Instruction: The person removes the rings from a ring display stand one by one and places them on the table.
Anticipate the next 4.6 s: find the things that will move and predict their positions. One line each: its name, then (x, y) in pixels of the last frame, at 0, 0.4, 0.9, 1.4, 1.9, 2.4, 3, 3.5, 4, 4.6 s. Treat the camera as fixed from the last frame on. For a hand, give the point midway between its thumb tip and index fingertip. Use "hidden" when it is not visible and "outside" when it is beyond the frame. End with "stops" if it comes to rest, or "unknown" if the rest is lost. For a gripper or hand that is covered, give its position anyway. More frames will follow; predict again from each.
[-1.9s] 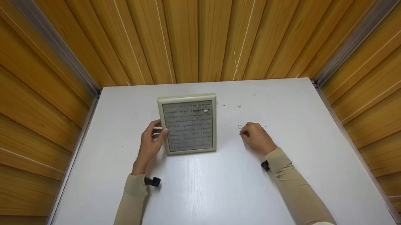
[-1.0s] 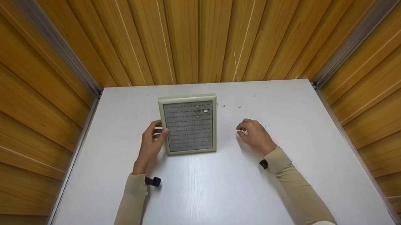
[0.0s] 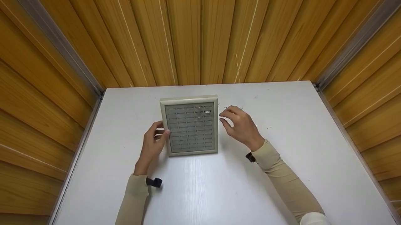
wide shiny ring: (207, 112) (207, 112) (206, 112) (206, 112) (206, 112) (206, 112) (207, 113) (208, 114) (213, 117) (227, 115)
right hand: (224, 120) (217, 116) (211, 114) (210, 113) (210, 113) (210, 114) (211, 114) (211, 116) (217, 120) (231, 121)

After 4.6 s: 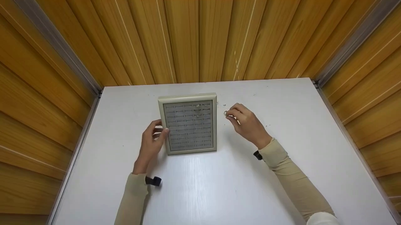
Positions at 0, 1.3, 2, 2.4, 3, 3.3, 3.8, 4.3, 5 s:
wide shiny ring: (226, 113) (245, 125) (248, 132) stops
right hand: (230, 119) (249, 130) (251, 136) (252, 136) (252, 134) (250, 130) (244, 122) (234, 114) (221, 108)

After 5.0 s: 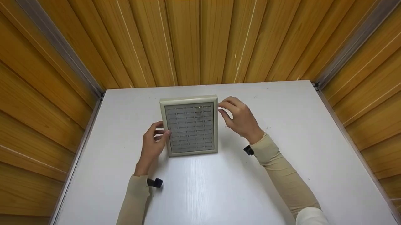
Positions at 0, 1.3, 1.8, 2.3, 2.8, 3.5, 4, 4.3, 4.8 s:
slender metal ring: (207, 107) (206, 107) (206, 108) (206, 108) (207, 109) (210, 110) (227, 112) (236, 114) (252, 118)
right hand: (221, 110) (210, 108) (209, 109) (209, 110) (210, 111) (215, 113) (230, 117) (239, 120) (254, 123)

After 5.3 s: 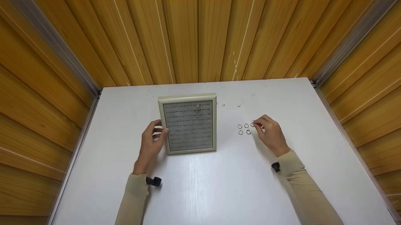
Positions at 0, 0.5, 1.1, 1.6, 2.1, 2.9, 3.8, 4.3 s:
slender metal ring: (254, 122) (255, 129) (255, 132) (255, 132) hidden hidden (255, 132) (255, 132)
right hand: (257, 126) (257, 132) (258, 134) (258, 135) (254, 128) (230, 119) (209, 118) (202, 119)

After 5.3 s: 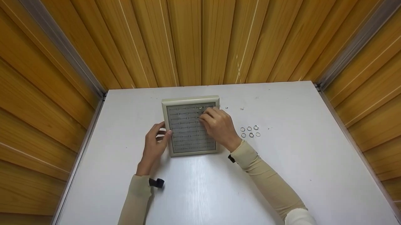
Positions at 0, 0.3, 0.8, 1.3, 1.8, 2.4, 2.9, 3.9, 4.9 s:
small gold-toned ring: (200, 118) (201, 118) (201, 118) (201, 118) (202, 119) (214, 122) (229, 125) (243, 135) (244, 141)
right hand: (203, 120) (203, 121) (203, 120) (204, 121) (205, 122) (218, 125) (232, 129) (247, 139) (247, 145)

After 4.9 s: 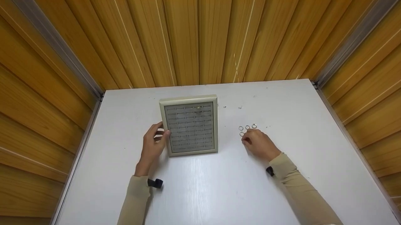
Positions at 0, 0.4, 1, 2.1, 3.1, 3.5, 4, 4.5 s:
right hand: (246, 143) (246, 144) (245, 141) (234, 129) (217, 118) (208, 116) (201, 114) (200, 114)

